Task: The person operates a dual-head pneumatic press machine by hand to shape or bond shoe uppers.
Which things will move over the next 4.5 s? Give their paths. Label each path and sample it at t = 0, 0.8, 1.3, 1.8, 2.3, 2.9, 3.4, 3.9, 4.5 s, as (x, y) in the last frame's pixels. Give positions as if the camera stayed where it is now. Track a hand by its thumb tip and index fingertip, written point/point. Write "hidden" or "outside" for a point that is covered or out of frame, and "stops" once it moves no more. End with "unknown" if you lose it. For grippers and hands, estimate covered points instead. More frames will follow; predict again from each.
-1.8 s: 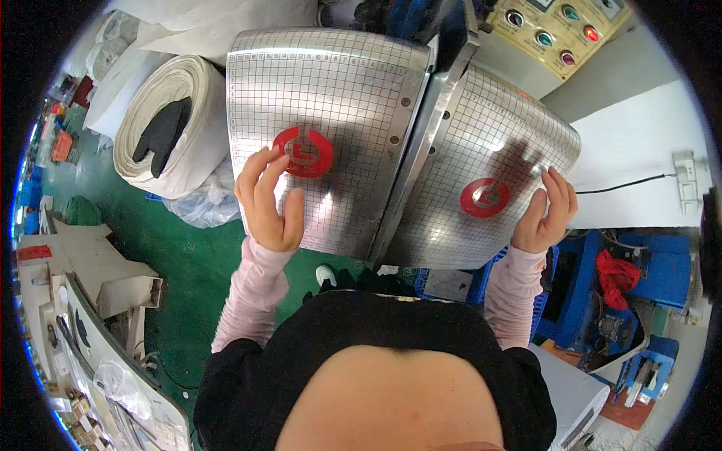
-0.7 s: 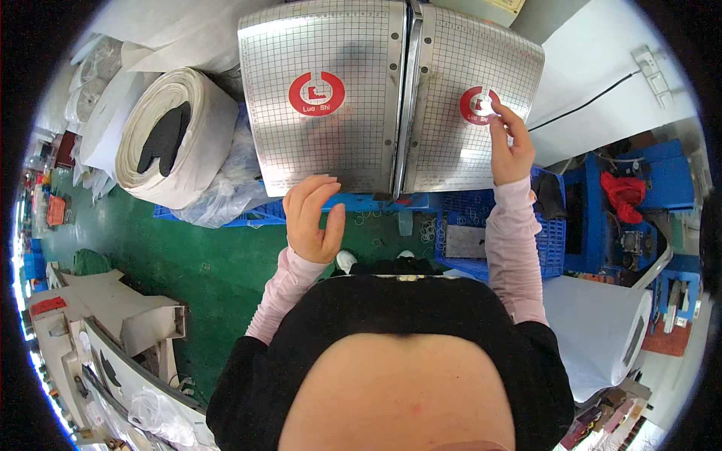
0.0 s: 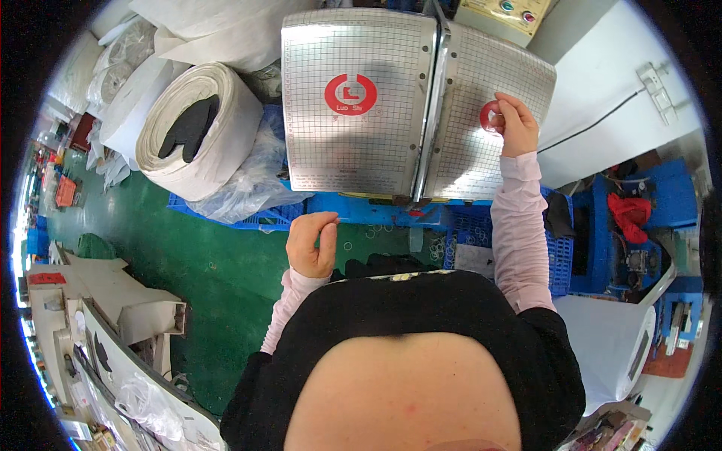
black fabric shoe upper: hidden hidden hidden hidden hidden (479, 23) (522, 57) (488, 218) (515, 274)
left hand: (328, 223)/(330, 216) (332, 213)/(333, 206) (324, 207)/(326, 198) (324, 204)/(328, 198) (329, 206)/(333, 197) (326, 210)/(328, 199) (367, 251)/(377, 246) (468, 238)/(465, 234) (493, 265)/(488, 262)
right hand: (501, 102)/(494, 94) (511, 78)/(503, 76) (506, 76)/(499, 73) (502, 68)/(493, 65) (502, 55)/(491, 56) (501, 8)/(490, 25) (564, 91)/(561, 87) (522, 242)/(526, 236) (501, 310)/(499, 313)

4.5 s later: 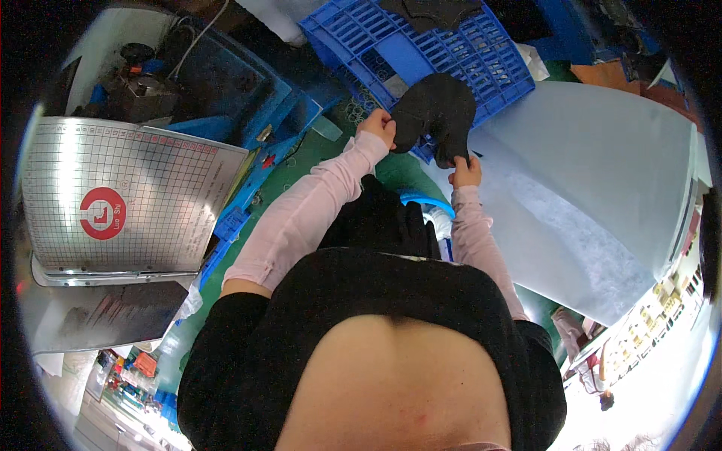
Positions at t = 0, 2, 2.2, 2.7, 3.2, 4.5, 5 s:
black fabric shoe upper: (438, 104) (208, 406) stops
black fabric shoe upper: hidden (64, 335) (48, 322) (62, 323) (69, 321) (60, 296) (54, 268)
left hand: (394, 122)/(388, 121) (67, 295)/(67, 294) (67, 290)/(65, 291) (73, 275)/(65, 275) (68, 280)/(56, 283) (70, 265)/(44, 274) (64, 239)/(32, 238)
right hand: (454, 154)/(458, 154) (375, 69)/(373, 56) (396, 76)/(394, 64) (373, 77)/(370, 68) (386, 82)/(383, 73) (367, 93)/(363, 83) (87, 220)/(64, 236)

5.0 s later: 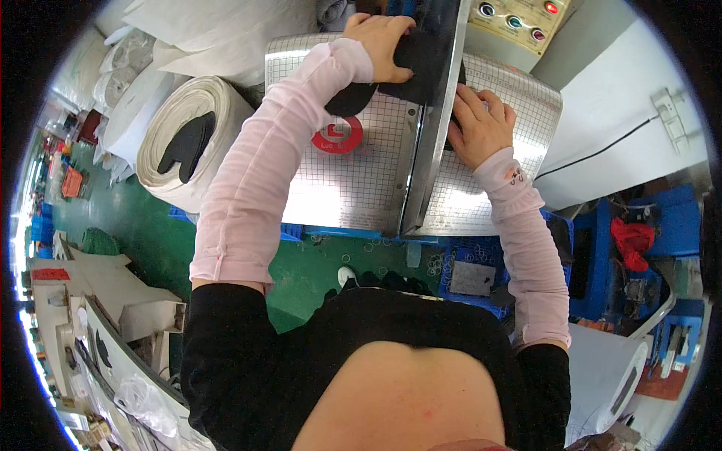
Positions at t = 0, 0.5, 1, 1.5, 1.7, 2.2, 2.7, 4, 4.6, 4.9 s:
black fabric shoe upper: (420, 62) (418, 61) (424, 51) (421, 52) (424, 51) (431, 48) (427, 48) (430, 47) (427, 47) (419, 47)
left hand: (406, 70)/(412, 24) (386, 98)/(391, 68) (406, 68)/(397, 31) (388, 93)/(396, 66) (387, 78)/(397, 51) (382, 86)/(395, 60) (380, 84)/(392, 59) (385, 82)/(400, 51) (380, 80)/(394, 51) (376, 82)/(389, 52)
right hand: (453, 118)/(447, 89) (462, 104)/(462, 76) (462, 97)/(465, 70) (487, 94)/(485, 75) (500, 88)/(496, 67) (490, 92)/(485, 70) (485, 93)/(481, 72) (493, 82)/(486, 62) (488, 84)/(482, 63) (485, 82)/(478, 61)

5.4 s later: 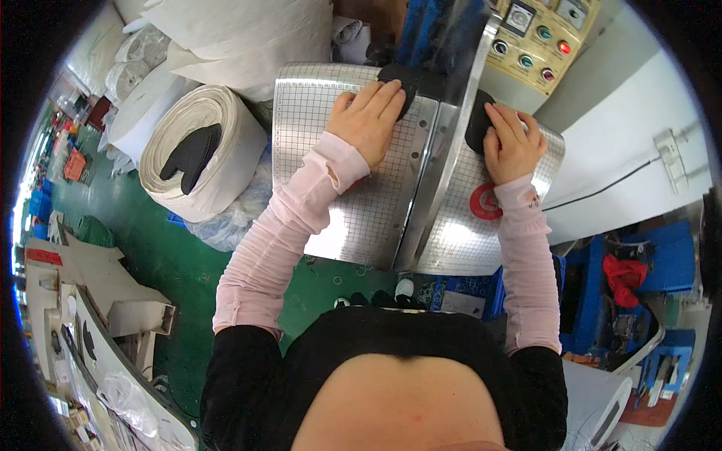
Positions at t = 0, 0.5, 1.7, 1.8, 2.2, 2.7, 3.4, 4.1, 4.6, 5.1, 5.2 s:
black fabric shoe upper: (434, 86) (468, 105) stops
left hand: (383, 123)/(403, 91) (355, 159)/(368, 130) (340, 252)/(342, 233) (341, 258)/(345, 238) (331, 265)/(330, 243) (323, 265)/(321, 246) (316, 265)/(314, 246) (309, 268)/(312, 257) (300, 272)/(308, 261) stops
right hand: (494, 130)/(490, 107) (526, 154)/(527, 132) (510, 206)/(512, 190) (510, 209)/(513, 192) (500, 172)/(500, 157) (500, 151)/(494, 143) (500, 147)/(492, 139) (497, 140)/(488, 134) (495, 135)/(487, 130) (497, 117)/(484, 117) (505, 104)/(488, 110)

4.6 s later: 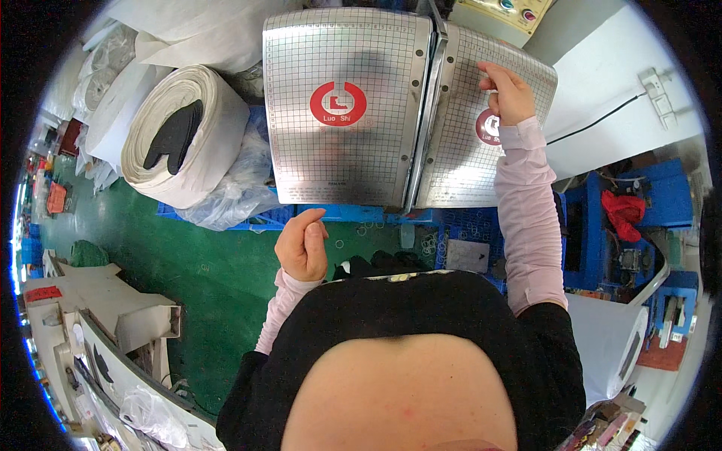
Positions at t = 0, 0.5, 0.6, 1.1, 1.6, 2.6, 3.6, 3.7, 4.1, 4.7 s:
black fabric shoe upper: hidden (461, 35) (461, 35) (446, 24) (555, 150) (521, 269) stops
black fabric shoe upper: (176, 132) (176, 132) (176, 132) (176, 132) (176, 132) hidden (173, 138) (170, 139) (173, 135) (327, 24)
left hand: (311, 223)/(317, 210) (307, 222)/(314, 210) (307, 221)/(314, 209) (311, 234)/(316, 223) (456, 258)/(459, 231) (504, 262)/(503, 252) (182, 157)/(175, 151) (185, 156)/(182, 153) (176, 151)/(176, 154) (374, 64)/(373, 48)
right hand: (488, 65)/(478, 62) (487, 49)/(473, 52) (493, 38)/(476, 46) (526, 36)/(521, 38) (595, 178)/(588, 184) (496, 316)/(487, 320) (438, 277)/(442, 279) (446, 287)/(449, 287) (441, 289)/(443, 288) (432, 279)/(437, 279)

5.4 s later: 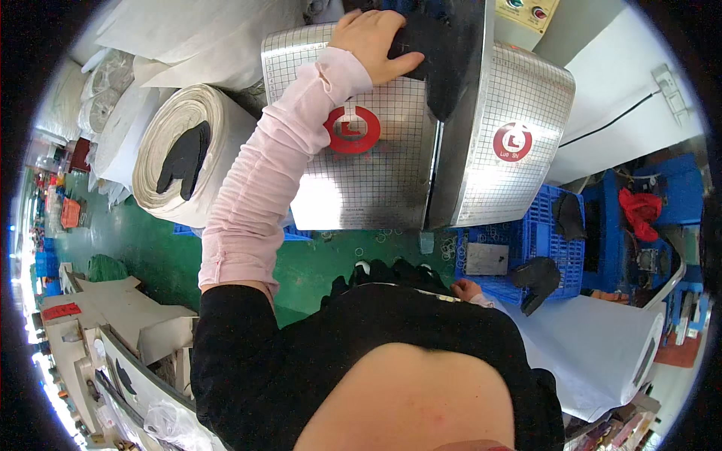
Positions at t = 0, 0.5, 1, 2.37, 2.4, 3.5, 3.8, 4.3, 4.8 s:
black fabric shoe upper: (429, 47) (451, 56) (450, 43) (440, 39) (439, 39) (436, 34) (440, 35) (436, 43) hidden
left hand: (412, 51)/(403, 15) (430, 60)/(430, 24) (413, 82)/(417, 49) (401, 75)/(406, 43) (401, 75)/(407, 42) (396, 63)/(404, 31) (397, 64)/(405, 32) (393, 74)/(395, 32) (329, 167)/(313, 136)
right hand: (450, 286)/(454, 286) (508, 161)/(508, 142) (498, 85)/(498, 60) (498, 80)/(495, 58) (498, 80)/(496, 58) (497, 73)/(494, 51) (498, 73)/(495, 52) (519, 82)/(521, 57) (540, 121)/(542, 105)

